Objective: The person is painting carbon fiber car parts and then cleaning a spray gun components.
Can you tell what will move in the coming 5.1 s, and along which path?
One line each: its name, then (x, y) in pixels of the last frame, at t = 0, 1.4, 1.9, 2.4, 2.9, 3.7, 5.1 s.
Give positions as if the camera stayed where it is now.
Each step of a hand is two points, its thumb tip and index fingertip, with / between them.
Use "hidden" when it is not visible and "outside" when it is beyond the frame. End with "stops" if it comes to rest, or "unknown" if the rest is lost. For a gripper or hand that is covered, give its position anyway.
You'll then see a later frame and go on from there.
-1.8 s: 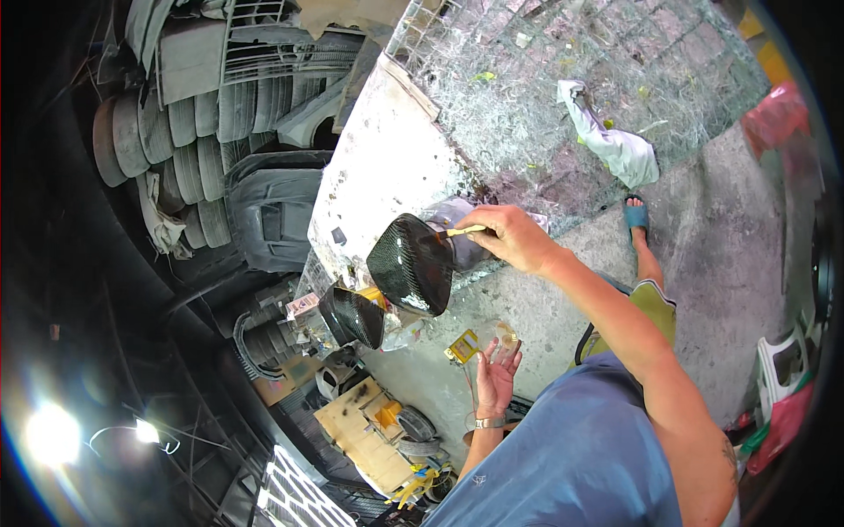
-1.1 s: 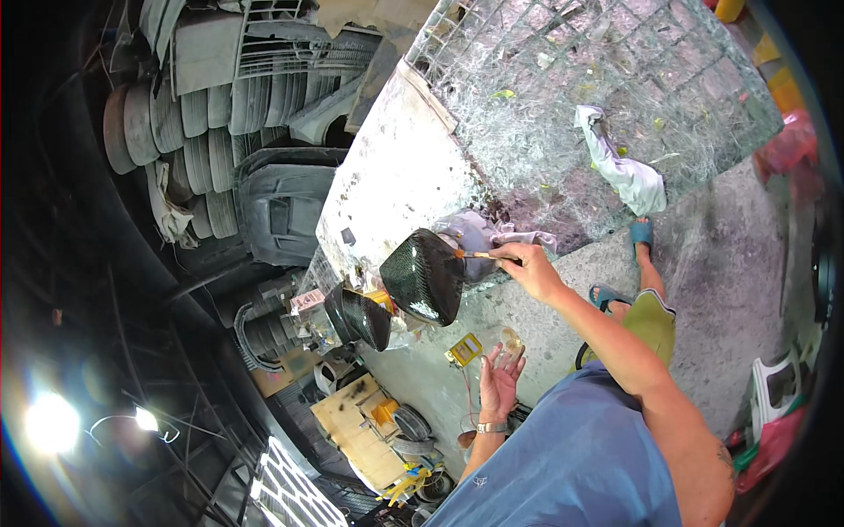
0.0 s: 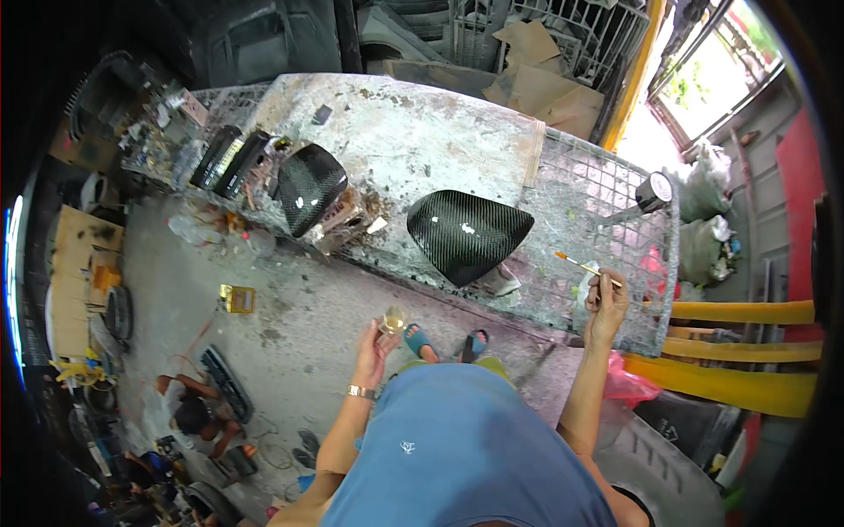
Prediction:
small wooden-handled paintbrush: (583, 267) (445, 289) (461, 239) (560, 212) (568, 201) (491, 192) (542, 235)
clear plastic cup: (392, 321) (383, 296) (375, 294) (367, 294) (364, 312) (382, 346) (368, 322)
left hand: (372, 323)/(385, 319) (365, 302)/(375, 298) (343, 300)/(370, 281) (343, 299)/(362, 287) (339, 319)/(356, 312) (356, 360)/(371, 350) (343, 330)/(359, 323)
right hand: (605, 276)/(602, 273) (457, 299)/(446, 283) (474, 242)/(471, 229) (580, 211)/(575, 210) (584, 183)/(581, 192) (478, 179)/(487, 185) (558, 238)/(551, 236)

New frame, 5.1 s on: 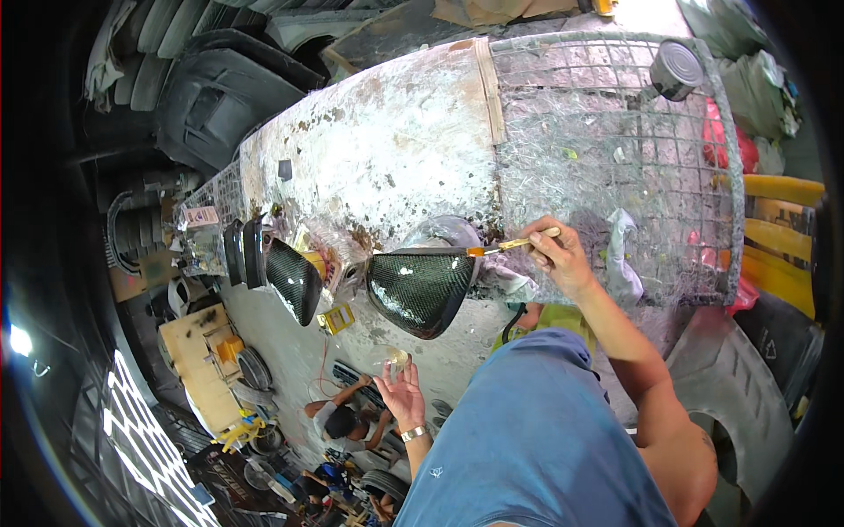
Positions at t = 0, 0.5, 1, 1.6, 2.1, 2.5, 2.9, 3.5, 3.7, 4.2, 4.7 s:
small wooden-handled paintbrush: (509, 244) (514, 248) (561, 213) hidden hidden hidden hidden hidden hidden (345, 269) (348, 264)
clear plastic cup: (394, 360) (389, 357) (405, 365) (403, 406) (349, 430) (312, 409) (304, 390) (287, 315) (288, 288) (293, 250) (296, 234)
left hand: (373, 379)/(388, 363) (362, 377)/(379, 361) (391, 385)/(402, 366) (399, 418)/(404, 404) (353, 444)/(350, 428) (313, 420)/(314, 411) (303, 398)/(305, 391) (288, 317)/(288, 313) (291, 289)/(289, 286) (297, 248)/(288, 247) (305, 237)/(296, 232)
right hand: (532, 238)/(523, 237) (545, 251)/(536, 245) (586, 210)/(579, 207) (596, 292)/(602, 289) (564, 320)/(571, 322) (470, 312)/(478, 307) (449, 302)/(454, 300) (377, 310)/(378, 308) (355, 295)/(356, 292) (345, 270)/(344, 267) (348, 266)/(347, 263)

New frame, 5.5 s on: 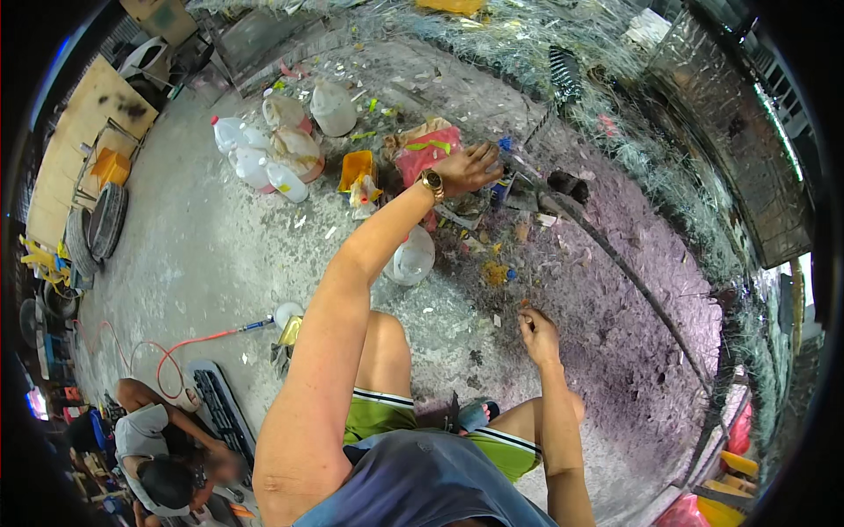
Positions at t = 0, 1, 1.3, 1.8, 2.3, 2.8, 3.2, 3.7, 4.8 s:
small wooden-handled paintbrush: (527, 318) (484, 297) (438, 222) (448, 173) (453, 133) (439, 100) (428, 62) (468, 149) outside
clear plastic cup: (485, 161) (335, 206) outside (464, 1) outside outside hidden hidden hidden
left hand: (484, 176)/(502, 166) (326, 199)/(321, 203) outside outside/(478, 10) (488, 14)/(480, 3) (466, 28)/(481, 11) outside (175, 246)/(174, 240) (169, 240)/(179, 247)
right hand: (522, 319)/(524, 312) (483, 342)/(477, 317) (427, 315)/(415, 242) (437, 280)/(425, 192) (466, 203)/(438, 154) (432, 143)/(418, 116) (435, 89)/(411, 79) (519, 188)/(489, 166) outside

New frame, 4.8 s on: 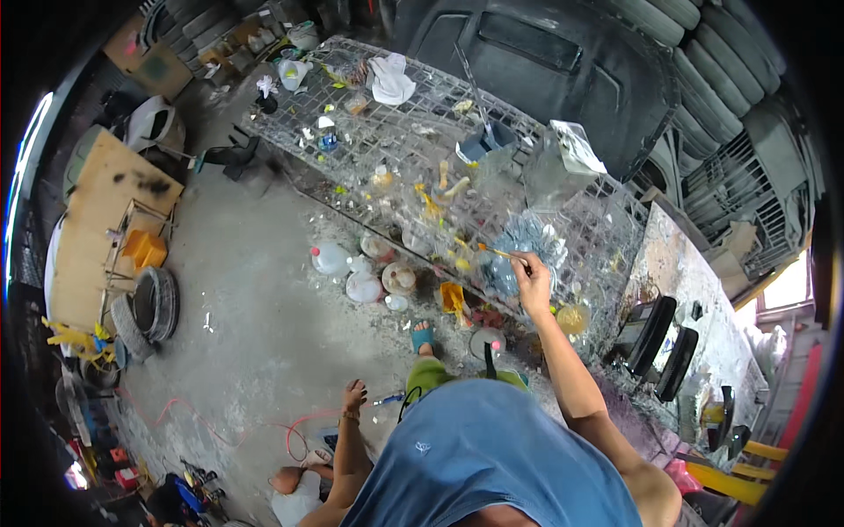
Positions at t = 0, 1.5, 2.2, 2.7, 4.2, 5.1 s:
small wooden-handled paintbrush: (504, 253) (558, 270) (570, 270) (497, 202) (547, 267) (515, 215)
left hand: (363, 382)/(364, 381) (344, 351)/(345, 352) (349, 382)/(348, 383) (352, 374)/(352, 375) (352, 390)/(351, 391) (352, 416)/(354, 418)
right hand: (515, 261)/(514, 256) (557, 277)/(557, 275) (565, 274)/(564, 271) (506, 209)/(506, 205) (558, 271)/(554, 266) (521, 213)/(524, 220)

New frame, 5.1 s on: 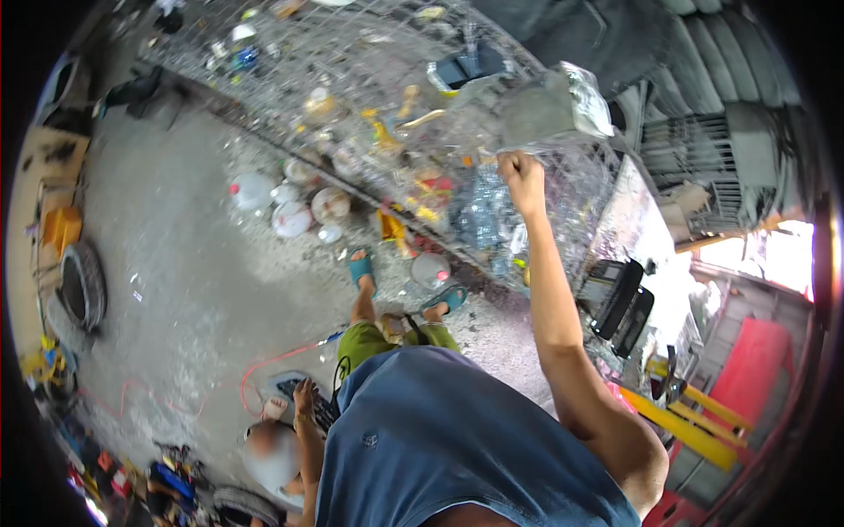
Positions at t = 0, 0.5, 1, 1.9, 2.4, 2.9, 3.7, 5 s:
small wooden-handled paintbrush: (493, 159) (535, 217) (537, 196) (492, 155) (527, 190) (425, 124) (420, 128) hidden
white cleaning rag: (588, 101) (588, 101) (588, 101) (588, 101) (588, 101) (588, 101) (588, 101) (582, 82)
left hand: (307, 376)/(308, 375) (300, 331)/(298, 327) (305, 352)/(306, 350) (302, 359)/(303, 358) (302, 340)/(301, 338) (307, 351)/(306, 350) (332, 353)/(331, 350) (334, 358)/(335, 357)
right hand: (502, 159)/(503, 166) (536, 220)/(537, 218) (536, 200)/(534, 193) (505, 162)/(502, 157) (536, 189)/(535, 187) (443, 134)/(438, 125) (430, 136)/(423, 120) (568, 102)/(588, 85)

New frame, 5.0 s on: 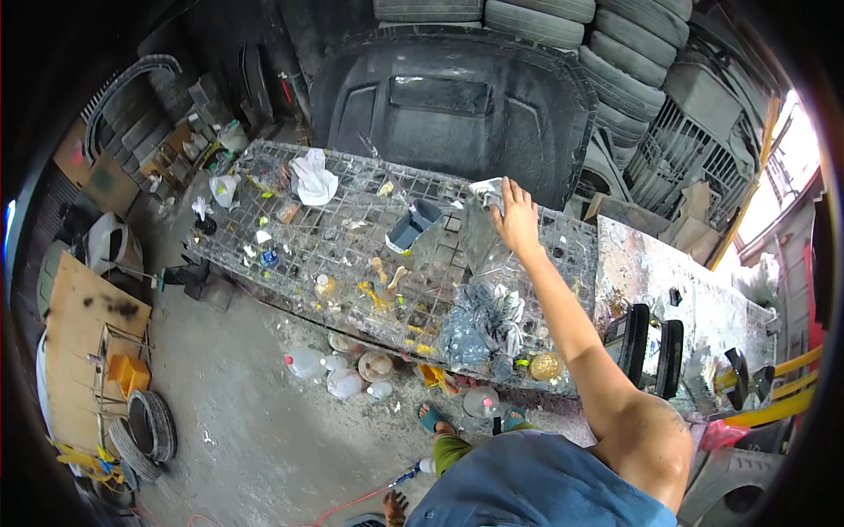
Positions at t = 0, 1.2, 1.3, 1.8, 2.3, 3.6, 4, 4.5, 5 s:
white cleaning rag: (489, 192) (456, 457) (455, 460) (511, 487) outside outside (524, 519) (511, 467) (487, 452)
left hand: (389, 486)/(393, 486) (479, 491)/(477, 453) (497, 489)/(486, 459) (507, 492)/(508, 482) outside outside outside/(504, 526) (468, 479)/(464, 475) (456, 469)/(455, 465)
right hand: (489, 214)/(496, 191) (479, 461)/(463, 455) (474, 450)/(461, 446) (516, 482)/(512, 478) outside outside (544, 520)/(535, 515) (511, 463)/(506, 463) (484, 453)/(482, 439)

